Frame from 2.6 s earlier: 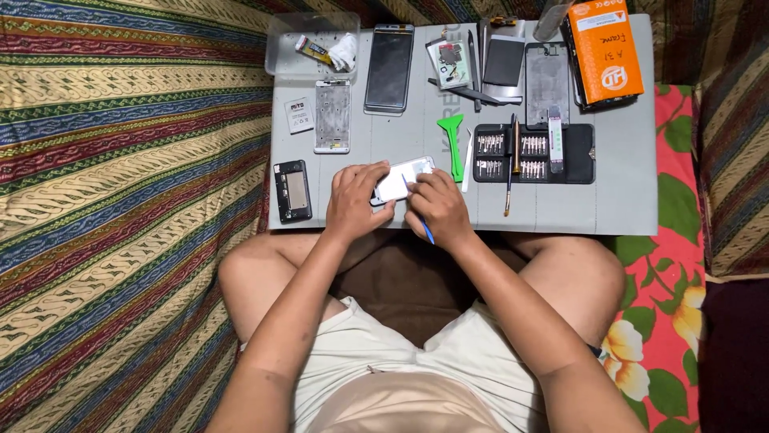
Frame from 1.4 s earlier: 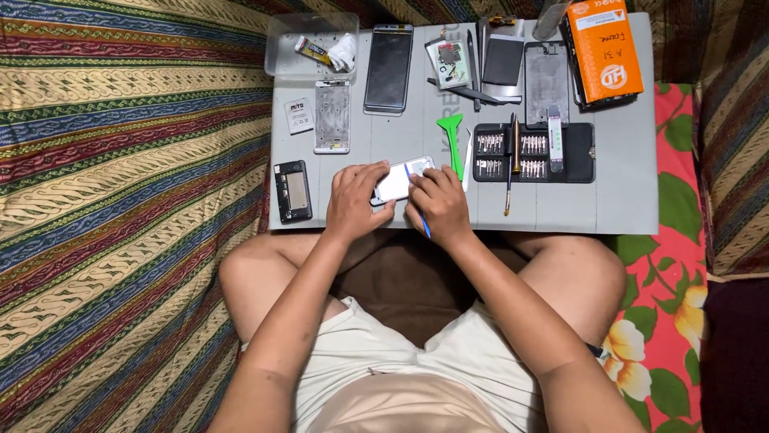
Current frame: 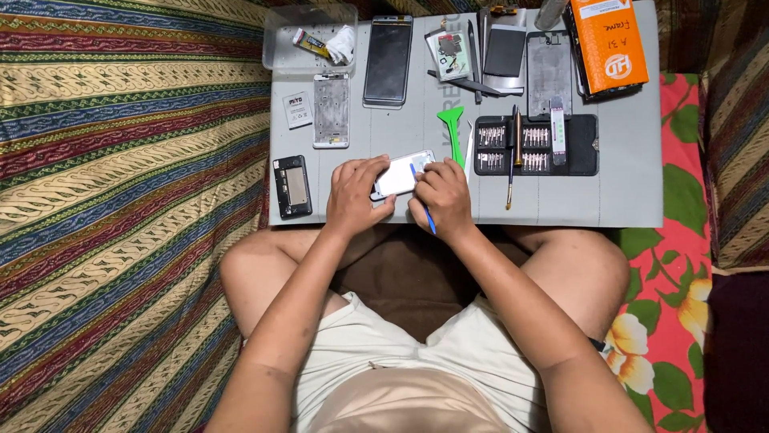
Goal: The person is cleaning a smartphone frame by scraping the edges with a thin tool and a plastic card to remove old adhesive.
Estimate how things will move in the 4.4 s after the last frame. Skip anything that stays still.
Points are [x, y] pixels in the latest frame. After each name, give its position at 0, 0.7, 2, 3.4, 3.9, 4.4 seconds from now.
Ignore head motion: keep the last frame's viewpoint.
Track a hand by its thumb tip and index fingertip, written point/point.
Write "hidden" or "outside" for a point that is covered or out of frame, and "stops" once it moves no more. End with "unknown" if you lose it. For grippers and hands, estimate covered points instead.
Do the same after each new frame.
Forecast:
blue plastic spudger: [423, 200] [422, 202] [580, 153] [431, 144] stops
right hand: [415, 189]/[416, 190] [411, 192]/[412, 195] [565, 140]/[574, 137] [521, 162]/[529, 166] [535, 164]/[536, 167] [514, 197]/[524, 204]

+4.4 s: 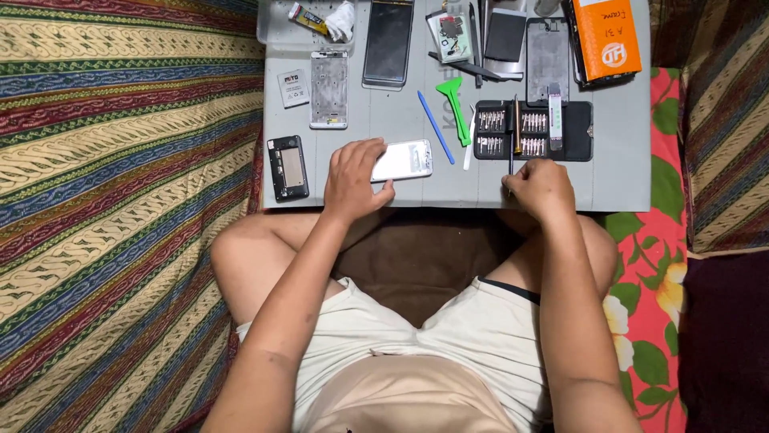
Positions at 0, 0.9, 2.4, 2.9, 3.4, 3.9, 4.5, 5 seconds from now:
thin dark-handled brush: [511, 159] [459, 160] [408, 188] [411, 185] [414, 181] [410, 192] [413, 184] [413, 181]
right hand: [511, 182]/[520, 189] [427, 154]/[422, 147] [391, 175]/[391, 173] [396, 171]/[398, 169] [402, 167]/[402, 163] [392, 179]/[391, 176] [399, 170]/[398, 169] [403, 168]/[400, 166]

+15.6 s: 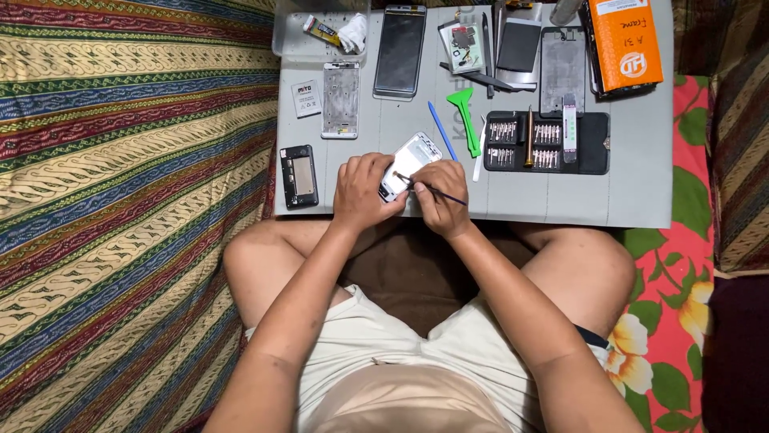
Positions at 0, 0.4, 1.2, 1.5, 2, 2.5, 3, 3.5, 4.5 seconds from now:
right hand: [417, 181]/[414, 184] [421, 174]/[419, 176] [419, 174]/[417, 176] [420, 174]/[418, 176] [421, 173]/[419, 174] [419, 175]/[417, 175] [419, 175]/[417, 176] [416, 178]/[415, 178] [427, 171]/[422, 170]

